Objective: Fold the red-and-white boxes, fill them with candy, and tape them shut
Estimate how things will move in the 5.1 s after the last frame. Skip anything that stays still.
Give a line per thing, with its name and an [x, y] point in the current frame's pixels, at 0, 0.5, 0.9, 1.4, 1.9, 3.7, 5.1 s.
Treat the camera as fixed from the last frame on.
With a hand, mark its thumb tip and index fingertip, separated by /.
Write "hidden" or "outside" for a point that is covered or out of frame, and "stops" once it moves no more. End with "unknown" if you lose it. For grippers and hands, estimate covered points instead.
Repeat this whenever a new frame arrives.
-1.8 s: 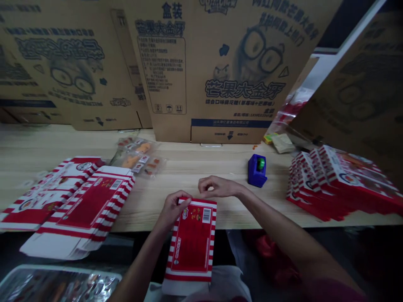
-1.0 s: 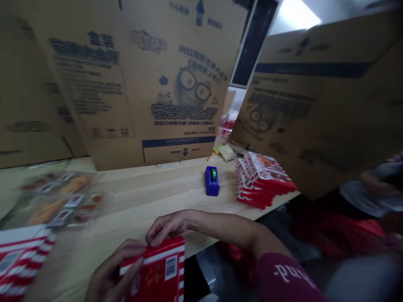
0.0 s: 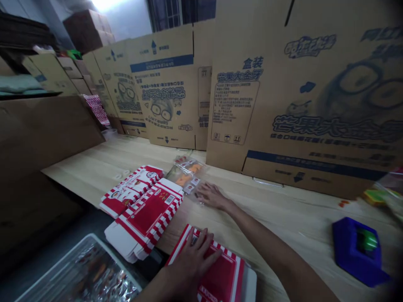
red-and-white striped candy box: [211, 270] [207, 272] [194, 264] [187, 265] [186, 269] [190, 264] [209, 256]
clear packet of candy: [189, 182] [243, 219] [249, 222] [260, 248] [264, 249] [275, 244] [280, 279]
left hand: outside/[221, 250] outside/[218, 250] [192, 297]/[200, 243] [192, 288]/[191, 243] [191, 292]/[192, 244] [197, 288]/[195, 242] [218, 287]/[216, 236]
right hand: [198, 199]/[196, 190] [249, 209]/[247, 208] [256, 207]/[253, 207] [283, 234]/[282, 230] [250, 224]/[246, 225] [254, 222]/[253, 224] [255, 244]/[243, 237]

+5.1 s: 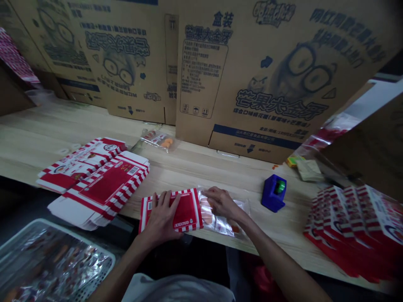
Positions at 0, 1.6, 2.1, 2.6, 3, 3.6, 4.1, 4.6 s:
red-and-white striped candy box: [171, 212] [194, 218] [187, 226] [184, 230] [182, 236] [180, 264] [185, 259] [186, 263]
left hand: [178, 232]/[178, 196] [181, 230]/[176, 199] [177, 236]/[179, 207] [175, 214]/[169, 215] [177, 217]/[176, 225] [179, 216]/[176, 218] [182, 219]/[184, 216] [183, 220]/[183, 224]

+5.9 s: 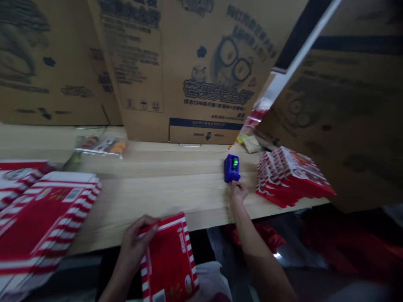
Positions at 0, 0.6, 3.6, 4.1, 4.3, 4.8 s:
red-and-white striped candy box: [35, 225] [35, 225] hidden [173, 211] [170, 215] [168, 220]
right hand: [233, 178]/[234, 185] [163, 234]/[171, 221] unknown

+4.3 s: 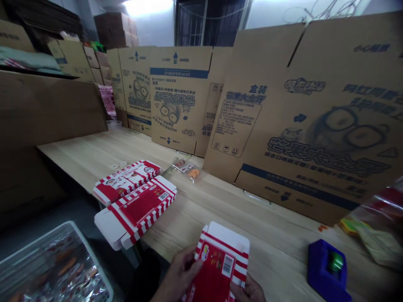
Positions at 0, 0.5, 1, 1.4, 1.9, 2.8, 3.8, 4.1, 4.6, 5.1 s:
red-and-white striped candy box: [217, 270] [213, 275] [212, 281] [209, 293] [208, 300] outside outside outside outside outside
left hand: [204, 262]/[209, 259] [202, 268]/[203, 234] [206, 245]/[202, 240] [204, 259]/[200, 261] [203, 253]/[197, 264] [203, 256]/[200, 258] [209, 273]/[210, 258] [214, 277]/[213, 264] [216, 285]/[216, 274] [221, 296]/[218, 287]

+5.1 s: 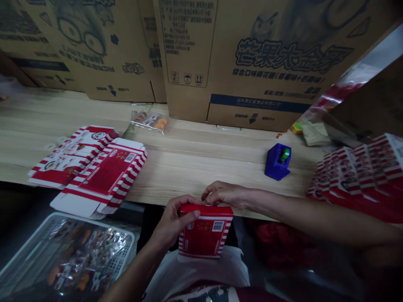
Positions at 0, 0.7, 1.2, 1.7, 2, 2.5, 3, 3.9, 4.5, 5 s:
red-and-white striped candy box: [204, 231] [202, 224] [198, 215] [184, 208] [181, 205] [173, 226] [172, 231] [183, 191] [174, 185] [178, 196]
clear packet of candy: [150, 121] [150, 121] [150, 121] [150, 121] [150, 121] [150, 121] [150, 121] [150, 121] [150, 118] [168, 118]
left hand: [201, 212]/[199, 207] [192, 200]/[194, 198] [188, 190]/[187, 185] [179, 181]/[176, 175] [182, 176]/[178, 174] [191, 184]/[190, 184] [193, 192]/[193, 191] [176, 204]/[174, 178] [187, 190]/[195, 182] [178, 218]/[189, 179]
right hand: [208, 204]/[203, 203] [216, 199]/[212, 189] [296, 166]/[292, 169] [290, 164]/[284, 167] [282, 174]/[276, 178] [230, 181]/[232, 184] [194, 197]/[198, 191] [166, 138]/[164, 129] [147, 130]/[148, 123] [181, 123]/[181, 124]

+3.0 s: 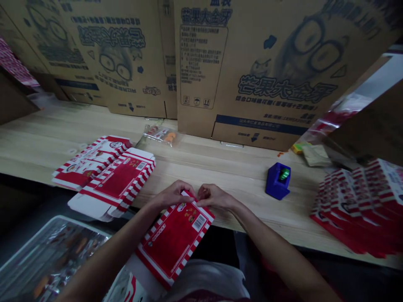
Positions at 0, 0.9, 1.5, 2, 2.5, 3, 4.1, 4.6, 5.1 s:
red-and-white striped candy box: [174, 237] [185, 200] [177, 195] [181, 205] [169, 211] [173, 207] [180, 201] [189, 203] [184, 205]
clear packet of candy: [160, 134] [160, 134] [160, 130] [176, 131] [229, 184] [237, 198] [220, 200] [222, 202] hidden
left hand: [196, 200]/[196, 200] [178, 213]/[179, 187] [189, 200]/[197, 193] [179, 227]/[192, 190] [171, 236]/[178, 192] [177, 229]/[180, 189] [188, 222]/[191, 187] [195, 227]/[198, 189] [193, 225]/[194, 189]
right hand: [197, 205]/[200, 201] [173, 150]/[172, 142] [157, 142]/[158, 136] [188, 138]/[188, 139] [230, 192]/[233, 200] [232, 176]/[232, 178] [227, 183]/[224, 179] [223, 185]/[220, 181] [209, 198]/[207, 189]

